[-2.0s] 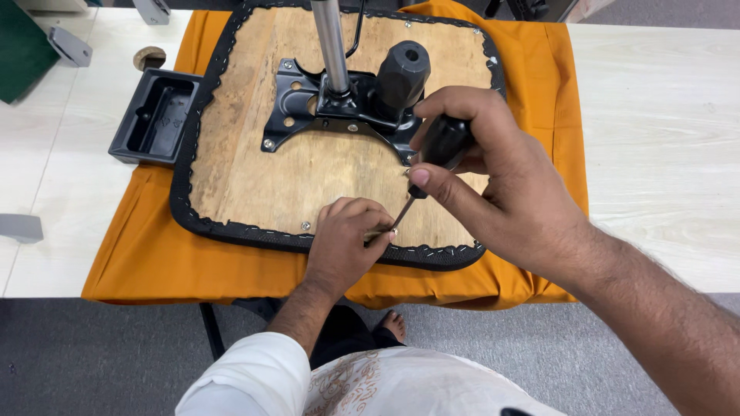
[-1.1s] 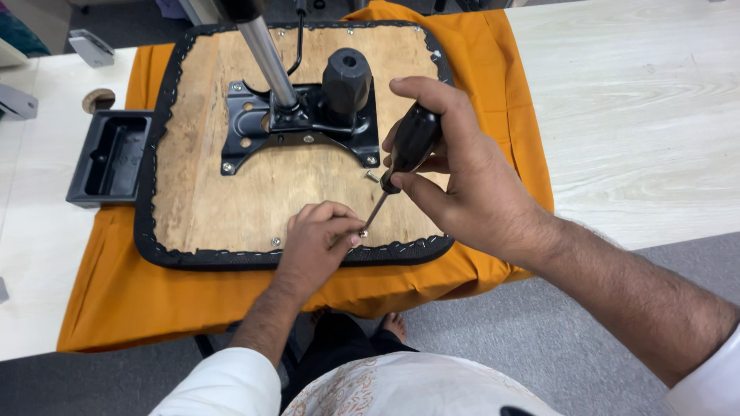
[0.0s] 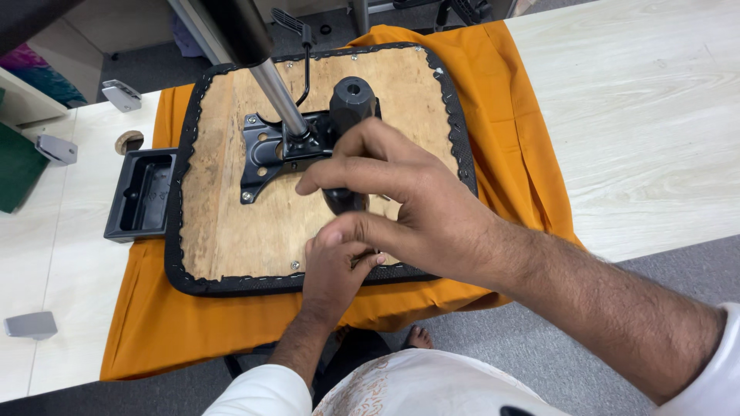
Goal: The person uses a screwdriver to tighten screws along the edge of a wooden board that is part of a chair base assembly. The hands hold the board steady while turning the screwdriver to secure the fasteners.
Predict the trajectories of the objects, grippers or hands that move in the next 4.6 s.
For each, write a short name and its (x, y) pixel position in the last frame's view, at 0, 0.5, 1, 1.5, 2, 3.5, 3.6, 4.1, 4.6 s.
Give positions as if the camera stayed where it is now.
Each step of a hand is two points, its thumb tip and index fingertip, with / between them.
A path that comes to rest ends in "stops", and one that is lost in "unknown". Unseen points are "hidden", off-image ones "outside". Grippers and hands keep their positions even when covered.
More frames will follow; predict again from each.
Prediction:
black-handled screwdriver: (346, 202) (357, 200) (370, 204) (376, 201) (351, 212) (353, 228) (340, 220) (348, 219) (342, 223)
left hand: (385, 260)/(375, 240) (385, 261)/(379, 252) (382, 255)/(376, 238) (388, 265)/(382, 246) (388, 253)/(373, 233) (386, 270)/(380, 246) (386, 270)/(381, 252) (387, 270)/(378, 261) (391, 274)/(385, 265)
right hand: (329, 237)/(305, 184) (343, 215)/(327, 196) (338, 227)/(345, 199) (341, 209)/(352, 215) (315, 228)/(327, 214) (334, 241)/(313, 218) (330, 239)/(303, 211) (332, 231)/(310, 215) (337, 220)/(310, 202)

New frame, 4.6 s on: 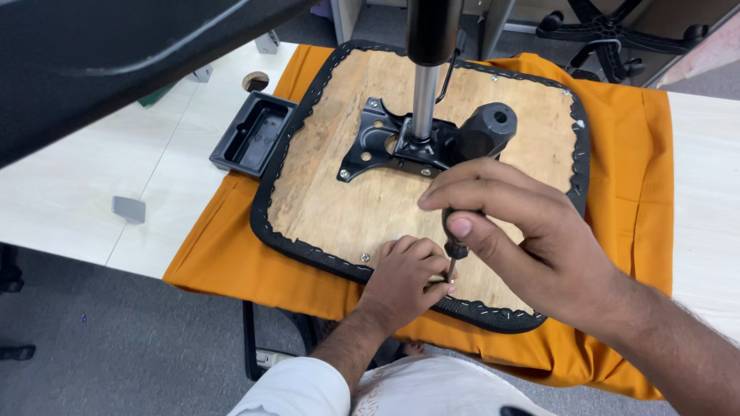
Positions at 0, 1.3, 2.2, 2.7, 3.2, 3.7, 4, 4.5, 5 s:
black-handled screwdriver: (456, 237) (464, 238) (501, 235) (490, 236) (486, 231) (487, 237) (499, 236) (495, 241) (481, 258)
left hand: (450, 291)/(447, 281) (443, 279)/(442, 260) (448, 285)/(447, 277) (449, 287)/(438, 279) stops
right hand: (453, 232)/(429, 204) (456, 255)/(431, 224) (477, 246)/(470, 205) (469, 256)/(456, 209) (465, 249)/(458, 188) (476, 256)/(463, 191) (487, 249)/(478, 179) (491, 233)/(470, 188) (468, 254)/(449, 216)

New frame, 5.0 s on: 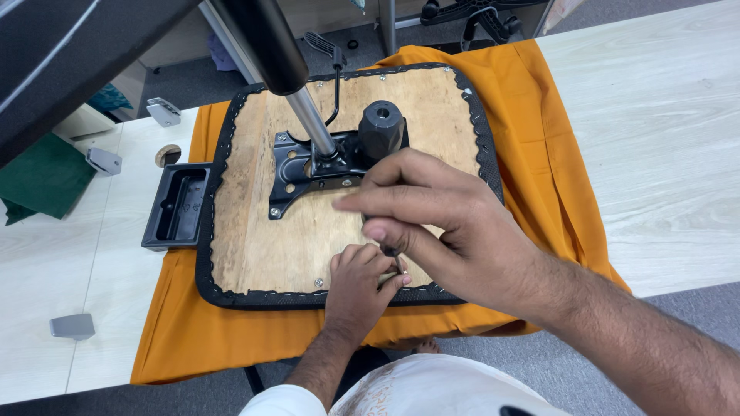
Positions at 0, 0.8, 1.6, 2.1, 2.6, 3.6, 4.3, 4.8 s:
black-handled screwdriver: (385, 238) (383, 229) (389, 224) (386, 225) (381, 214) (381, 227) (378, 206) (381, 216)
right hand: (370, 239)/(346, 210) (363, 220)/(330, 191) (375, 216)/(342, 183) (369, 226)/(340, 189) (367, 223)/(344, 185) (360, 224)/(343, 194) (353, 209)/(338, 195) (365, 216)/(337, 186)

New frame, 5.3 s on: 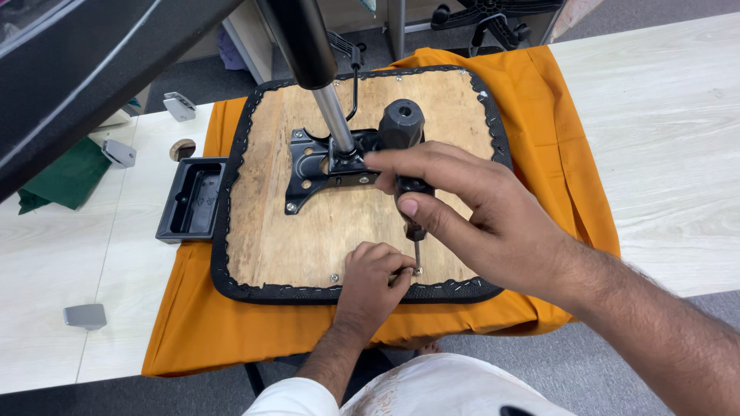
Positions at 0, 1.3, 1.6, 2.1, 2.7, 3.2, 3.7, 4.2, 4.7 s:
black-handled screwdriver: (414, 203) (405, 221) (406, 210) (407, 208) (411, 215) (417, 207) (419, 199) (404, 183) (442, 170)
left hand: (411, 273)/(413, 269) (410, 277)/(410, 267) (417, 286)/(418, 266) (424, 284)/(417, 267) (426, 279)/(414, 262) (425, 272)/(415, 267) (424, 258)/(420, 248) (441, 251)/(413, 236) (421, 276)/(419, 252)
right hand: (403, 207)/(373, 167) (399, 243)/(368, 216) (400, 222)/(366, 192) (404, 213)/(372, 174) (401, 224)/(369, 188) (398, 225)/(375, 179) (401, 214)/(377, 168) (403, 212)/(383, 160) (440, 175)/(433, 148)

